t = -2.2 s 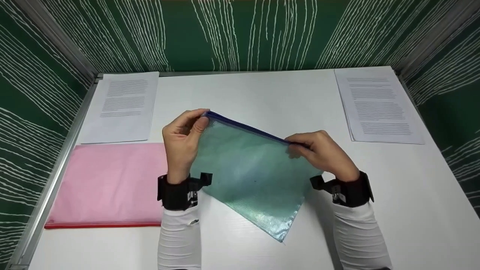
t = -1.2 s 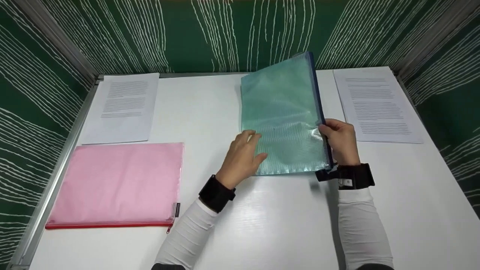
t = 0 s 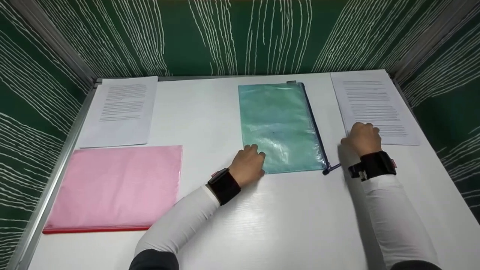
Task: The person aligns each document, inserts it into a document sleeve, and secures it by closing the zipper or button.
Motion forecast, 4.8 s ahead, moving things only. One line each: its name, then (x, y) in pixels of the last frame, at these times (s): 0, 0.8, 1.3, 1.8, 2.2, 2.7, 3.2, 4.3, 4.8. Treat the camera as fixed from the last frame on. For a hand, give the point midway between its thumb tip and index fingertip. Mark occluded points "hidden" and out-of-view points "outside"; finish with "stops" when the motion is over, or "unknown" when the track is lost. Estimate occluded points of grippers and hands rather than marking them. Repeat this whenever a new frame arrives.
stapled printed paper document: (372, 106) (372, 106) (365, 109) (315, 113) (308, 119) (294, 116) (300, 106) (308, 113) (336, 106)
left hand: (270, 164) (274, 161) (307, 140) (318, 120) (303, 129) (280, 127) (273, 128) (273, 127) (280, 146)
right hand: (360, 138) (363, 130) (358, 125) (324, 134) (302, 146) (318, 139) (337, 121) (345, 123) (369, 120)

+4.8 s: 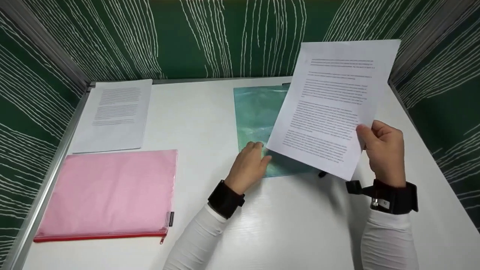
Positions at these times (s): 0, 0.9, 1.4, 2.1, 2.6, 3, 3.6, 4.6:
green mesh document sleeve with blue zipper: (266, 126) (246, 136) (242, 135) (242, 135) (241, 134) (236, 131) stops
stapled printed paper document: (331, 110) (336, 111) (337, 111) (340, 125) (339, 129) (340, 130) (333, 138) (311, 127)
left hand: (276, 149) (239, 158) (267, 169) (271, 175) (266, 170) (251, 157) (248, 153) (257, 161)
right hand: (364, 123) (371, 125) (371, 125) (378, 130) (379, 132) (382, 131) (375, 133) (351, 128)

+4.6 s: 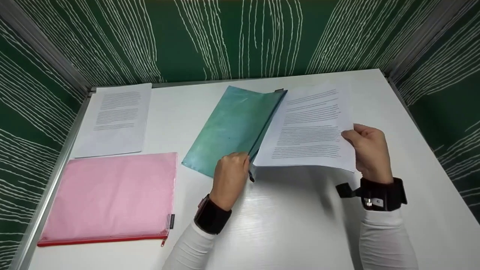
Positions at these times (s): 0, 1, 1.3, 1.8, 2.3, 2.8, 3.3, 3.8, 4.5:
green mesh document sleeve with blue zipper: (233, 132) (233, 130) (232, 128) (229, 129) (229, 132) (226, 136) (225, 137) (233, 139) (245, 141)
stapled printed paper document: (309, 127) (302, 125) (301, 124) (292, 128) (284, 132) (281, 135) (278, 136) (275, 138) (269, 140)
left hand: (256, 162) (257, 158) (252, 162) (255, 162) (264, 163) (263, 159) (264, 157) (268, 159) (278, 161)
right hand: (349, 128) (344, 125) (342, 126) (331, 128) (318, 131) (315, 134) (314, 134) (310, 135) (304, 139)

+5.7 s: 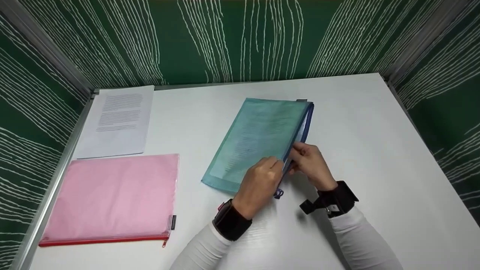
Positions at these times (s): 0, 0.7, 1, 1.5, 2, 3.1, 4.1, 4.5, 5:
left hand: (291, 167) (274, 151) (275, 151) (271, 162) (271, 172) (269, 170) (262, 164) (258, 156) (253, 151)
right hand: (294, 149) (285, 173) (279, 182) (277, 175) (279, 168) (281, 171) (284, 169) (286, 167) (287, 165)

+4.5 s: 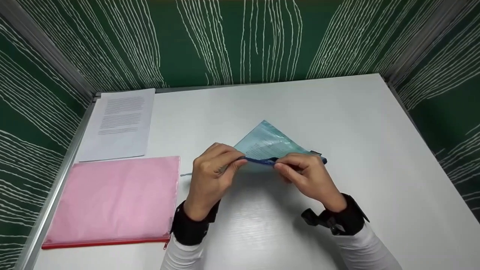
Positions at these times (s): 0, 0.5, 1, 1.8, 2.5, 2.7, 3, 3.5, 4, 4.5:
green mesh document sleeve with blue zipper: (258, 151) (257, 151) (256, 151) (253, 153) (249, 153) stops
left hand: (257, 158) (253, 153) (249, 149) (240, 146) (228, 143) (226, 143) (225, 142) (223, 141) (220, 140) (218, 140)
right hand: (286, 168) (286, 167) (288, 165) (291, 163) (293, 161) (294, 161) (295, 160) (298, 158) (303, 156) (307, 152)

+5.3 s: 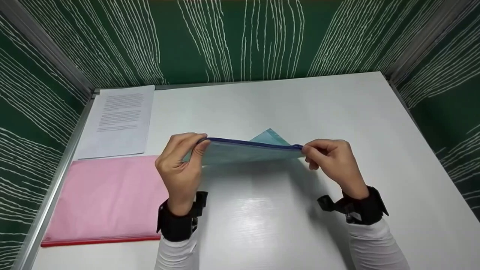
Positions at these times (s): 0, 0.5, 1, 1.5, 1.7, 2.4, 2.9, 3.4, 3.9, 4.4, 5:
left hand: (217, 138) (216, 139) (213, 138) (211, 137) (210, 136) (207, 136) (205, 135) (203, 134) (201, 134) (200, 134) (204, 134)
right hand: (313, 149) (317, 149) (322, 146) (325, 145) (327, 144) (332, 143) (335, 141) (339, 141) (342, 139) (345, 138) (345, 137)

